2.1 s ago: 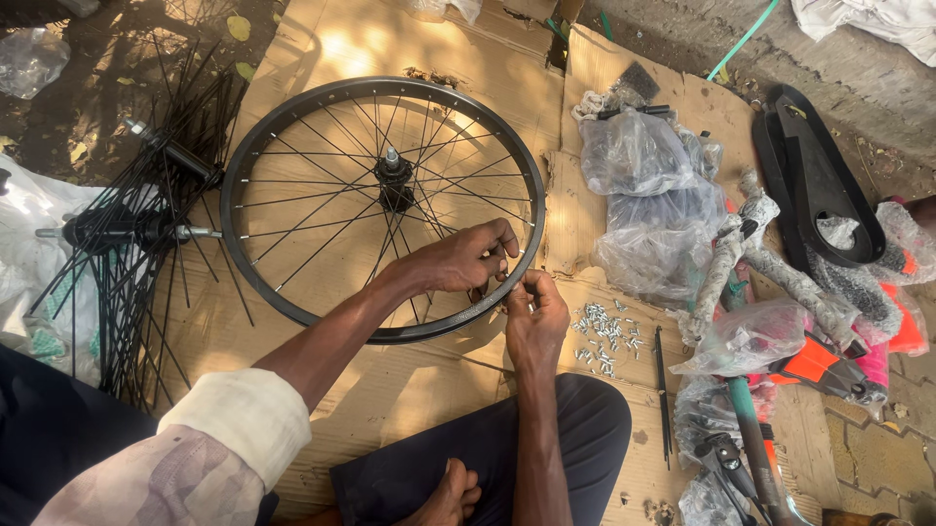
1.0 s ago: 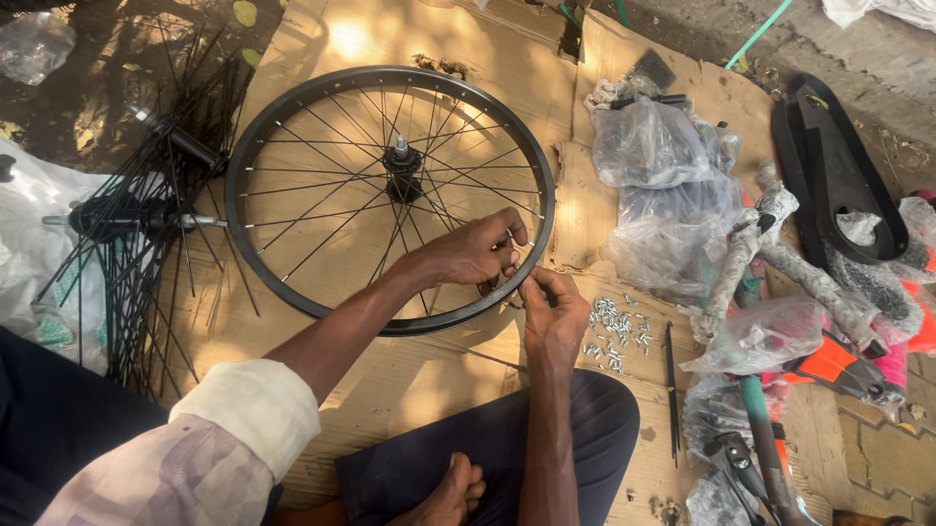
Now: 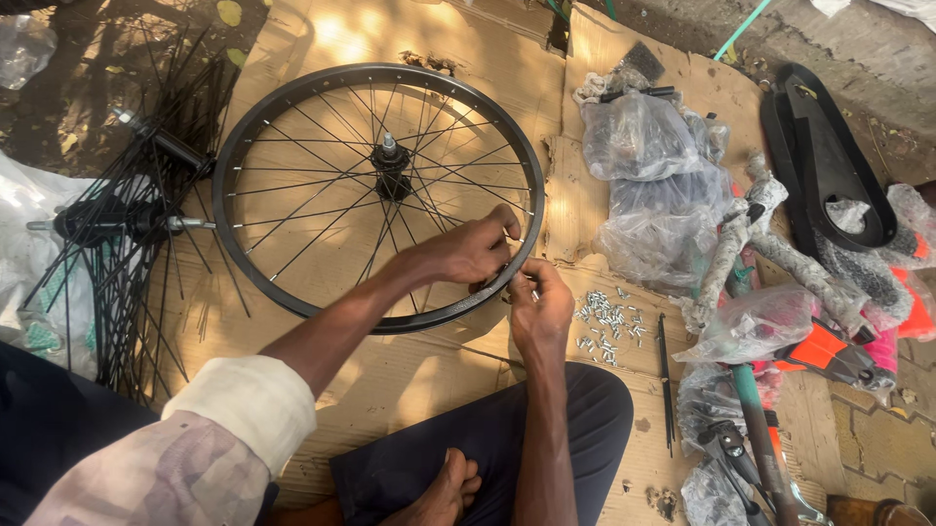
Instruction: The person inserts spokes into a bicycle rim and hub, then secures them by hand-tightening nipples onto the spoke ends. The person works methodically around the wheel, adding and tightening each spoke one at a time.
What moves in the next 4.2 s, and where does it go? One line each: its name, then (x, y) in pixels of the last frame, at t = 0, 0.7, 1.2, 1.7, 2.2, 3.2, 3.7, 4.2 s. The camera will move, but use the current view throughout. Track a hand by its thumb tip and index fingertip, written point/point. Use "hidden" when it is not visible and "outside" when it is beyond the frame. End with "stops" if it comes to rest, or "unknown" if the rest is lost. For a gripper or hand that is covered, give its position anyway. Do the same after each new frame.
small silver spoke nipple: hidden hidden (546, 271) (543, 265) (543, 261) (508, 291) stops
left hand: (521, 257)/(513, 237) (517, 250)/(515, 220) (517, 245)/(516, 217) (542, 228)/(543, 196) (508, 263)/(507, 245) (504, 250)/(505, 244) stops
right hand: (512, 271)/(512, 267) (534, 272)/(532, 265) (553, 278)/(547, 270) (552, 277)/(547, 268) (555, 282)/(550, 262) (510, 276)/(524, 272) stops

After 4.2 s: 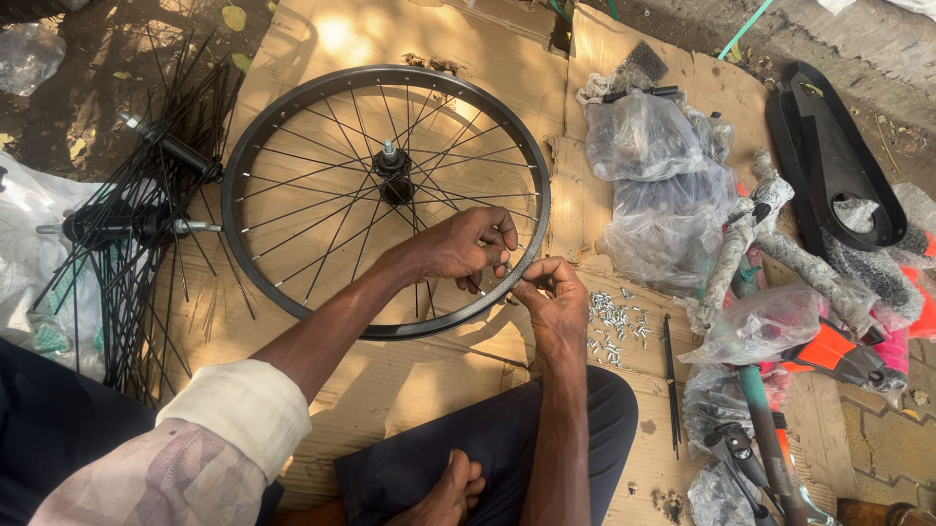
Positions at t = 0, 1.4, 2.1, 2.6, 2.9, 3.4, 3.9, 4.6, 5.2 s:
black spoked bicycle wheel: (386, 202) (384, 200) (383, 198) (383, 199) (382, 200) (383, 202) (384, 203) (383, 202) (388, 157)
small silver spoke nipple: hidden hidden hidden hidden hidden hidden (673, 292) (492, 302) (513, 210)
left hand: (503, 255)/(505, 249) (496, 250)/(493, 248) (511, 251)/(514, 240) (509, 259)/(518, 235) (508, 257)/(519, 231) (500, 262)/(513, 228) (362, 202)/(357, 185) (408, 194)/(406, 194) (404, 112)/(409, 117)
right hand: (508, 278)/(523, 275) (507, 278)/(512, 273) (509, 277)/(512, 269) (561, 283)/(562, 273) (615, 298)/(638, 273) (604, 322)/(605, 312) (687, 297)/(686, 286) (496, 294)/(485, 305) (519, 206)/(511, 215)

